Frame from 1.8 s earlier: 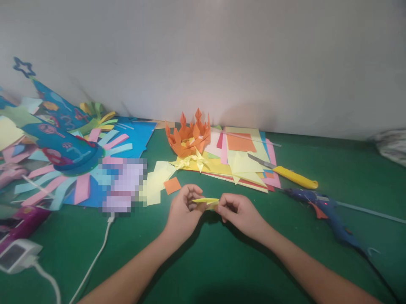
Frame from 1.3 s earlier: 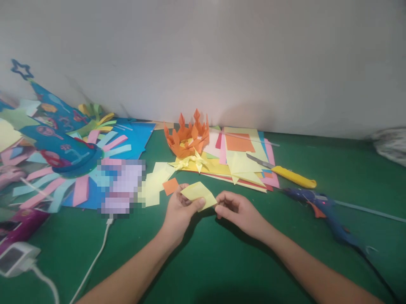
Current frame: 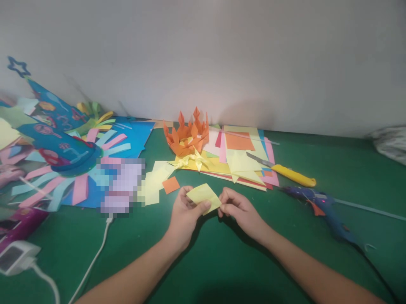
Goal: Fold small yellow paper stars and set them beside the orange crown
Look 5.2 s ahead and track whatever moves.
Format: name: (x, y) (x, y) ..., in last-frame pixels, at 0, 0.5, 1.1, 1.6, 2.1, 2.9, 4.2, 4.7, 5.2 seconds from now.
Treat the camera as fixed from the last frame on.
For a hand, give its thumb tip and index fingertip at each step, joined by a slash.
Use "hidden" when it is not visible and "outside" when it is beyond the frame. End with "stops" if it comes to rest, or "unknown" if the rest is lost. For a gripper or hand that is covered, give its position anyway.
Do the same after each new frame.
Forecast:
small yellow folded paper: (204, 197) (200, 193) (213, 198) (215, 196) (210, 201) (211, 197) (212, 207) stops
left hand: (211, 200)/(194, 192) (207, 199)/(193, 188) (219, 205)/(204, 198) (213, 201)/(202, 192) (210, 202)/(203, 200) (214, 204)/(208, 205) (206, 207)/(206, 197) (212, 212)/(217, 215) (207, 211)/(212, 217)
right hand: (221, 206)/(226, 210) (215, 200)/(222, 209) (216, 198)/(218, 202) (219, 194)/(225, 197) (214, 208)/(216, 200) (215, 202)/(221, 209) (215, 202)/(214, 207) (214, 201)/(210, 203) (215, 204)/(205, 201)

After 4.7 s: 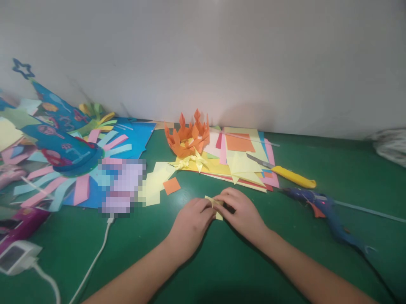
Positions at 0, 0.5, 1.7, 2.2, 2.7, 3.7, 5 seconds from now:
small yellow folded paper: (214, 208) (213, 210) (210, 211) (210, 211) (212, 210) (218, 207) (214, 216)
left hand: (213, 213)/(217, 216) (208, 212)/(213, 218) (209, 212)/(207, 216) (209, 214)/(206, 213) (208, 213)/(202, 216) (211, 212)/(219, 205) (213, 221)/(209, 216)
right hand: (215, 202)/(211, 204) (215, 205)/(206, 202) (216, 216)/(211, 216) (216, 213)/(215, 215) (216, 217)/(227, 217) (222, 199)/(217, 201) (221, 216)/(215, 217)

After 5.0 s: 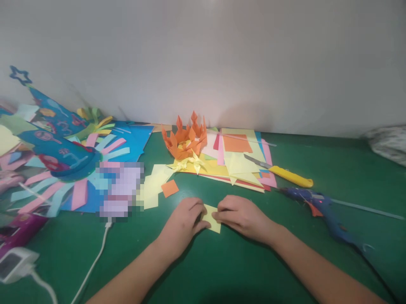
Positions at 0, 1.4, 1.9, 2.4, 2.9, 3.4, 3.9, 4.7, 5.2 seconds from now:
small yellow folded paper: (212, 218) (211, 219) (211, 218) (212, 218) (212, 217) (213, 210) (210, 205) (212, 209) (209, 211)
left hand: (211, 223)/(206, 218) (206, 215)/(206, 223) (205, 215)/(206, 222) (204, 215)/(202, 217) (206, 218)/(206, 199) (200, 212)/(198, 214) (207, 208)/(198, 208) (176, 188)/(170, 179) (205, 204)/(202, 195)
right hand: (218, 217)/(213, 218) (216, 211)/(208, 209) (221, 211)/(211, 211) (227, 209)/(220, 207) (220, 204)/(213, 194) (224, 203)/(223, 186) (224, 203)/(228, 196) (224, 207)/(216, 199) (222, 210)/(214, 208)

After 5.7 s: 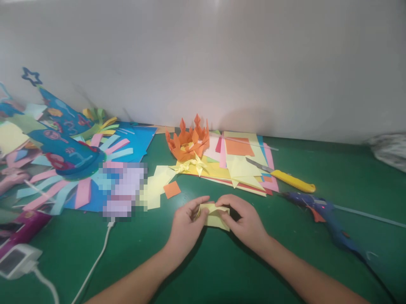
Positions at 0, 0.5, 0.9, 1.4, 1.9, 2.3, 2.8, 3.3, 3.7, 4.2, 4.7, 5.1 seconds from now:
left hand: (210, 210)/(209, 198) (208, 207)/(205, 199) (212, 211)/(210, 202) (213, 212)/(210, 200) (211, 215)/(207, 200) (213, 215)/(207, 200) (210, 211)/(203, 201) (214, 217)/(206, 201) (213, 217)/(206, 202) (215, 215)/(205, 201) (214, 217)/(206, 206) (211, 221)/(207, 207)

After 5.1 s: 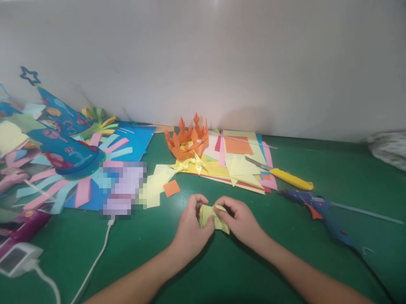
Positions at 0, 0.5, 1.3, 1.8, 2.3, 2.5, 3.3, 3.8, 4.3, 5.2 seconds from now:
small yellow folded paper: (214, 217) (209, 210) (202, 203) stops
left hand: (210, 219)/(207, 205) (209, 205)/(204, 198) (205, 199)/(197, 194) (205, 198)/(197, 196) (208, 204)/(197, 195) stops
right hand: (215, 207)/(217, 215) (218, 206)/(215, 197) (220, 209)/(213, 206) (219, 213)/(211, 213) (219, 211)/(210, 211) (219, 211)/(211, 212) (219, 214)/(211, 215) (219, 212)/(212, 216) (219, 212)/(213, 216) (216, 212)/(210, 211)

